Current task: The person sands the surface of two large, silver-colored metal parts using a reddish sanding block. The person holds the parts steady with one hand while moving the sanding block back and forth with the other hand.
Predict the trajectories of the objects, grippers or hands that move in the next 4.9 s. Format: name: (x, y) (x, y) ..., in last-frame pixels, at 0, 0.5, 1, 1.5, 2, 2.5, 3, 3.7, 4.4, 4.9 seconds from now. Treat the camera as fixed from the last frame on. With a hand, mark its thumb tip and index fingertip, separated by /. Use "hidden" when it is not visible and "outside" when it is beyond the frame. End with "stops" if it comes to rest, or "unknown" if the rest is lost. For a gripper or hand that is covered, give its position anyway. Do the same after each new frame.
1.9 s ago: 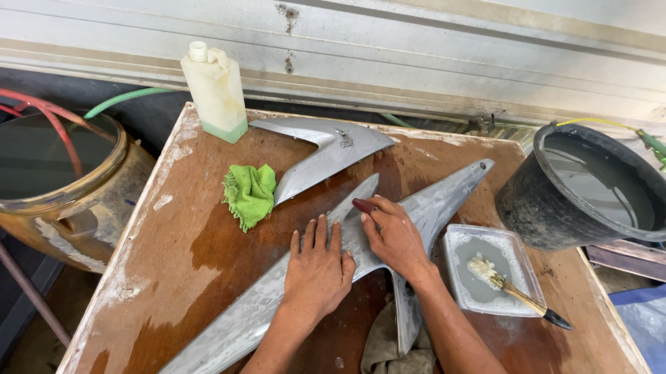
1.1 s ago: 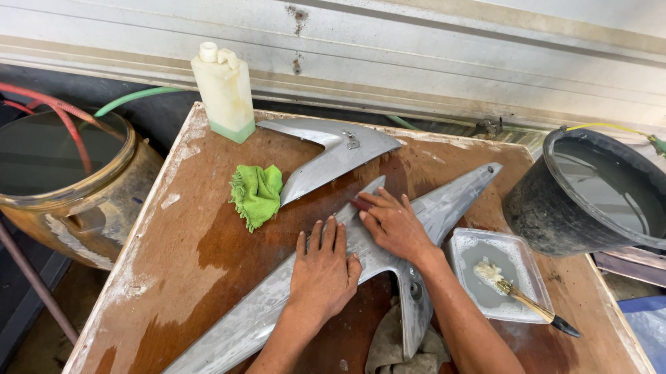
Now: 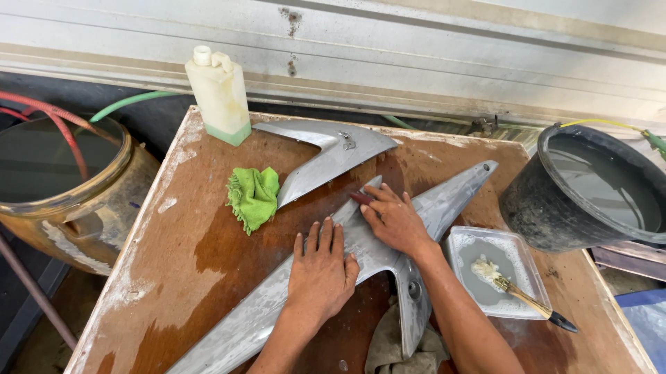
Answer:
reddish sanding block: (360, 198) (361, 196) (375, 195) (398, 221) (466, 243) (473, 251) (485, 254) (395, 206) (391, 209) (367, 225)
left hand: (351, 257)/(334, 228) (351, 256)/(334, 229) (353, 257)/(340, 227) (356, 252)/(349, 227) (484, 291)/(477, 259) (474, 287)/(464, 262) (470, 282)/(454, 248) (380, 239)/(375, 214) (371, 242)/(362, 222) (355, 249)/(339, 224)
right hand: (365, 212)/(365, 217) (367, 206)/(368, 216) (377, 207)/(368, 202) (402, 237)/(394, 227) (468, 266)/(459, 252) (476, 261)/(471, 266) (485, 266)/(492, 280) (392, 216)/(404, 239) (390, 219)/(400, 237) (372, 238)/(363, 224)

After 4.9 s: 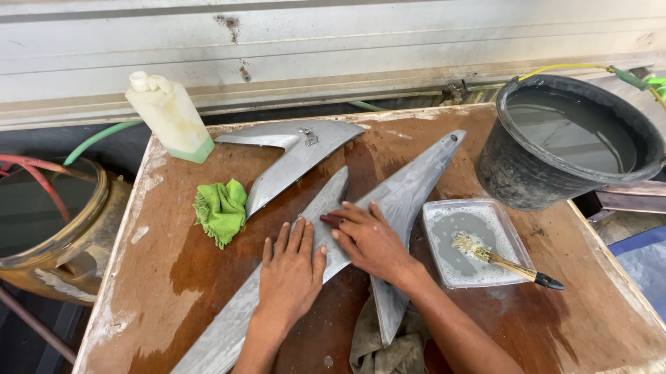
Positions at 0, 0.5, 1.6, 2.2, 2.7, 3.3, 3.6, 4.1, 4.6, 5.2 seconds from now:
reddish sanding block: (332, 221) (333, 213) (335, 213) (344, 207) (355, 201) (352, 204) (352, 204) (354, 202) (341, 209) (343, 206)
right hand: (338, 234)/(329, 222) (336, 223)/(333, 215) (337, 225)/(337, 219) (350, 212)/(359, 222) (358, 207)/(367, 219) (356, 209)/(367, 222) (356, 210)/(364, 220) (358, 206)/(365, 213) (346, 214)/(357, 225) (347, 214)/(350, 218)

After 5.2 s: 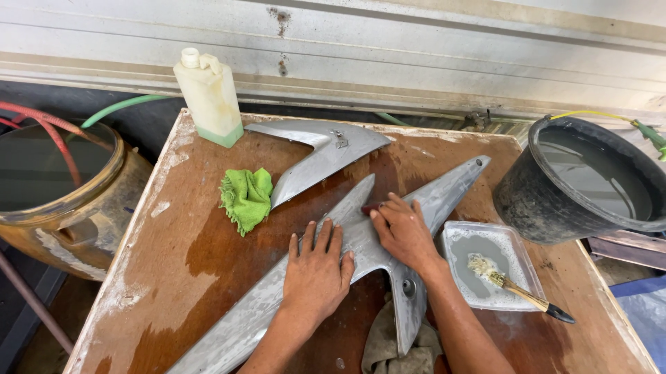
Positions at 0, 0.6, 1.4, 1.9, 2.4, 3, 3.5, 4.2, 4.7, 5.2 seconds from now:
reddish sanding block: (370, 210) (375, 209) (373, 223) (389, 215) (371, 227) (383, 218) (377, 228) (379, 231) (381, 228) (385, 220)
left hand: (350, 255)/(335, 230) (350, 254)/(335, 230) (358, 262)/(346, 231) (358, 261)/(346, 230) (357, 260)/(345, 229) (358, 260)/(346, 229) (358, 261)/(344, 229) (366, 270)/(339, 229) stops
right hand: (374, 218)/(375, 222) (380, 217)/(385, 228) (374, 236)/(368, 223) (389, 227)/(386, 219) (375, 239)/(363, 225) (386, 229)/(377, 216) (383, 240)/(370, 225) (386, 245)/(369, 227) (388, 242)/(373, 225) (389, 232)/(377, 220)

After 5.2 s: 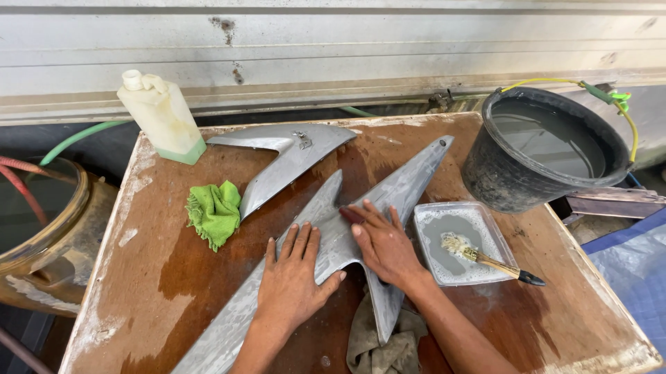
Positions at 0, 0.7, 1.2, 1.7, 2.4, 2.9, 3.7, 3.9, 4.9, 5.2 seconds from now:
reddish sanding block: (352, 216) (369, 202) (373, 197) (363, 207) (346, 220) (350, 216) (351, 229) (335, 242) (394, 210) (442, 225)
left hand: (342, 272)/(313, 232) (343, 272)/(312, 233) (342, 273)/(312, 234) (342, 274)/(311, 233) (343, 274)/(312, 234) (343, 275)/(311, 232) (340, 278)/(310, 234) (338, 278)/(310, 232) (344, 265)/(328, 231) (387, 263)/(371, 225)
right hand: (355, 228)/(346, 217) (373, 211)/(367, 197) (374, 208)/(369, 195) (369, 217)/(361, 208) (354, 230)/(340, 218) (356, 228)/(348, 216) (357, 248)/(345, 229) (345, 259)/(335, 252) (401, 232)/(389, 206) (445, 244)/(438, 222)

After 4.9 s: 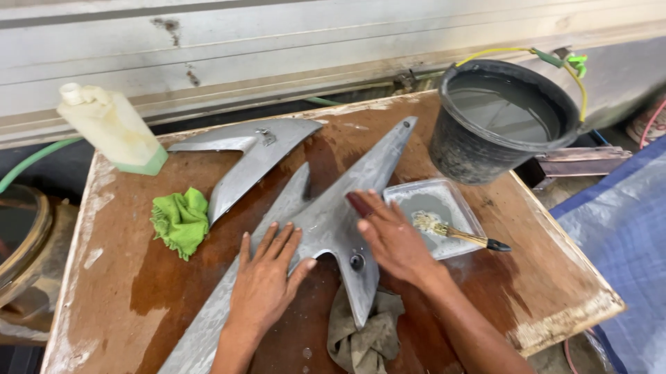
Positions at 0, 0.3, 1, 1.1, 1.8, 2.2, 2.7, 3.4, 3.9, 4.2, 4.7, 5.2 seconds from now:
reddish sanding block: (358, 204) (409, 213) (414, 210) (409, 207) (345, 207) (396, 204) (415, 217) (349, 250) (346, 267) (344, 264) (332, 249) (340, 220)
left hand: (314, 263)/(296, 231) (356, 256)/(338, 220) (424, 257)/(410, 230) (401, 256)/(387, 228) (353, 248)/(332, 213) (367, 246)/(352, 214) (357, 266)/(338, 235) (321, 267)/(311, 235) (320, 260)/(303, 233) (313, 259)/(301, 230) stops
right hand: (365, 224)/(354, 200) (413, 231)/(406, 210) (418, 230)/(421, 226) (413, 226)/(408, 214) (351, 226)/(365, 227) (395, 223)/(406, 230) (415, 233)/(429, 243) (354, 270)/(345, 249) (350, 291)/(346, 278) (347, 286)/(344, 271) (337, 272)/(324, 244) (344, 237)/(336, 214)

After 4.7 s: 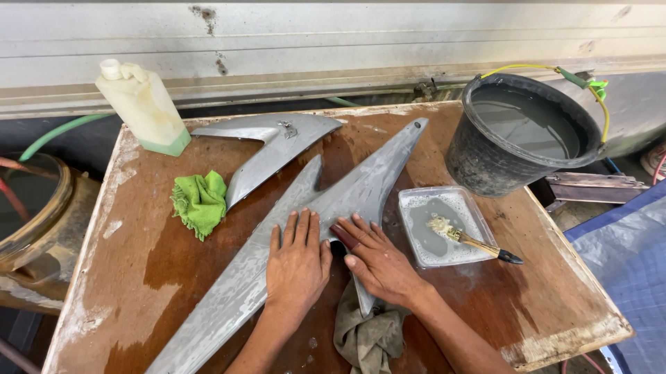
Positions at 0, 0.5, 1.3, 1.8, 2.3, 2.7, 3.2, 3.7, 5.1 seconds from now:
reddish sanding block: (343, 236) (353, 208) (344, 214) (350, 208) (337, 223) (334, 222) (339, 215) (334, 216) (337, 210)
left hand: (325, 244)/(310, 216) (324, 242)/(310, 215) (328, 242)/(312, 214) (327, 243)/(313, 215) (326, 244)/(315, 211) (327, 243)/(313, 211) (304, 242)/(306, 210) (313, 266)/(285, 218) (304, 266)/(284, 219)
right hand: (347, 257)/(336, 231) (356, 225)/(349, 203) (350, 234)/(338, 210) (349, 221)/(351, 220) (342, 238)/(336, 227) (341, 237)/(326, 216) (340, 237)/(331, 207) (336, 235)/(328, 209) (341, 227)/(332, 204)

